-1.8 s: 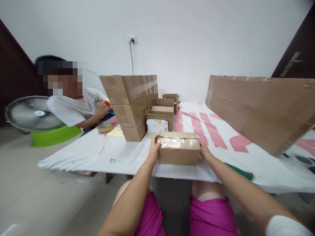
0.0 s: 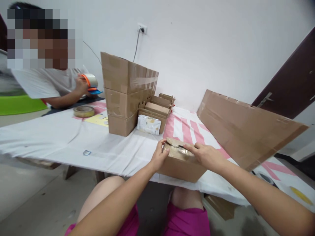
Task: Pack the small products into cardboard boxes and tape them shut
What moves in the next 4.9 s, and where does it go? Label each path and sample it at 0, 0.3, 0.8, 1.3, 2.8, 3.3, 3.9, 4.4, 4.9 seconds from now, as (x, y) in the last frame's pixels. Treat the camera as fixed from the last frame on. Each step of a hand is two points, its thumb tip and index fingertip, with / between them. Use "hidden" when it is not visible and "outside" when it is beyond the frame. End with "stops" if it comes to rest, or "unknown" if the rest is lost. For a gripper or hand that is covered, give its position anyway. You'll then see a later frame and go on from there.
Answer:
green utility knife: (184, 147) (176, 147) (199, 152) (217, 156) hidden (219, 182) stops
left hand: (168, 149)/(167, 140) (169, 148)/(167, 140) (168, 149)/(167, 141) (169, 148)/(168, 140) (171, 152)/(171, 139) (171, 150)/(173, 144) stops
right hand: (195, 155)/(184, 146) (184, 151)/(172, 143) (196, 156)/(186, 151) (221, 160)/(214, 151) (182, 150)/(179, 152) (202, 151)/(202, 152) (183, 145)/(181, 138) (176, 145)/(171, 142) (176, 143)/(178, 138)

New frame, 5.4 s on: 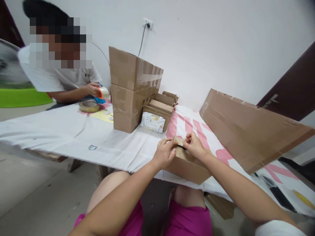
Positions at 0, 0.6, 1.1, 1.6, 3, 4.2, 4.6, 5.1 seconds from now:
small brown cardboard box: (188, 163) (190, 162) (189, 163) (191, 162) (191, 162) (192, 162) (193, 164) (194, 165)
scrap of clear tape: hidden hidden hidden hidden (200, 162) (199, 174) (209, 174) (215, 179)
right hand: (184, 143)/(186, 138) (197, 146)/(197, 139) (187, 143)/(181, 138) (206, 154)/(203, 152) (201, 180)/(196, 173) (201, 184)/(199, 187) (210, 182)/(212, 187) (218, 182)/(219, 186)

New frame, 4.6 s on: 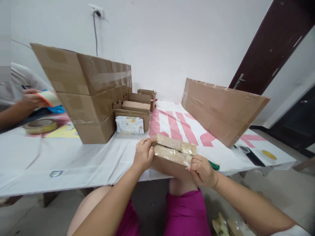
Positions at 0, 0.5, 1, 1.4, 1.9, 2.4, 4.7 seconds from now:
scrap of clear tape: (188, 161) (194, 164) (226, 171) hidden hidden hidden hidden
left hand: (152, 147)/(157, 142) (153, 147)/(157, 142) (152, 145)/(154, 139) (154, 146)/(157, 140) (155, 145)/(157, 140) (155, 146)/(157, 138) (160, 156)/(162, 151)
right hand: (190, 168)/(191, 173) (197, 166)/(198, 169) (229, 166)/(232, 164) (222, 165)/(224, 164) (222, 166)/(219, 163) (221, 163)/(217, 160) (220, 213)/(223, 219)

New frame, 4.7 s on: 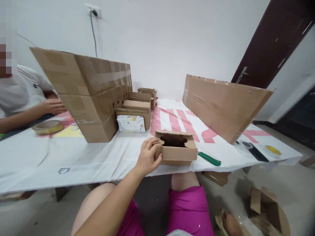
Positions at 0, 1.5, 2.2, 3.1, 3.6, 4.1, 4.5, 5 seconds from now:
small brown cardboard box: (176, 149) (174, 148) (174, 149) (175, 149) (175, 146) (174, 147) (168, 133) (153, 130)
small green and white product carton: hidden hidden hidden hidden hidden hidden (181, 123) (187, 152)
left hand: (160, 153)/(162, 148) (160, 155)/(154, 134) (160, 154)/(155, 135) (156, 151)/(154, 137) (157, 153)/(154, 137) (157, 153)/(157, 148) (151, 148)/(152, 148) (139, 141)/(140, 140)
right hand: (222, 208)/(225, 214) (188, 142)/(190, 139) (154, 157)/(151, 136) (164, 148)/(163, 131) (173, 149)/(167, 145) unknown

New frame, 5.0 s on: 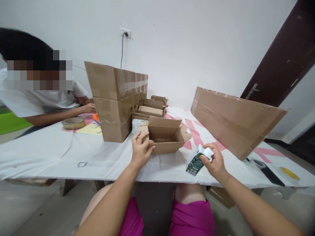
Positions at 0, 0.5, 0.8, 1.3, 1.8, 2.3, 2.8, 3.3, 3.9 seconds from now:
small brown cardboard box: (165, 136) (150, 135) stops
small green and white product carton: (198, 161) (186, 162) (182, 159) (177, 160) (194, 132) (172, 159) (169, 162) (148, 151) (156, 154)
left hand: (153, 145)/(153, 144) (165, 156)/(169, 150) (177, 170)/(179, 155) (172, 166)/(172, 156) (193, 139)/(189, 129) (163, 165)/(166, 155) (162, 166)/(164, 155) (141, 156)/(142, 146) (149, 158)/(150, 148)
right hand: (201, 155)/(204, 148) (191, 159)/(191, 158) (185, 164)/(188, 161) (185, 164)/(187, 161) (205, 132)/(202, 134) (178, 160)/(180, 154) (176, 166)/(177, 155) (177, 164)/(177, 160) (177, 164)/(177, 162)

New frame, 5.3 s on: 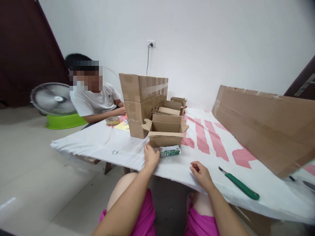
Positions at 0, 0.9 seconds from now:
left hand: (158, 148)/(151, 141) (152, 129)/(149, 125)

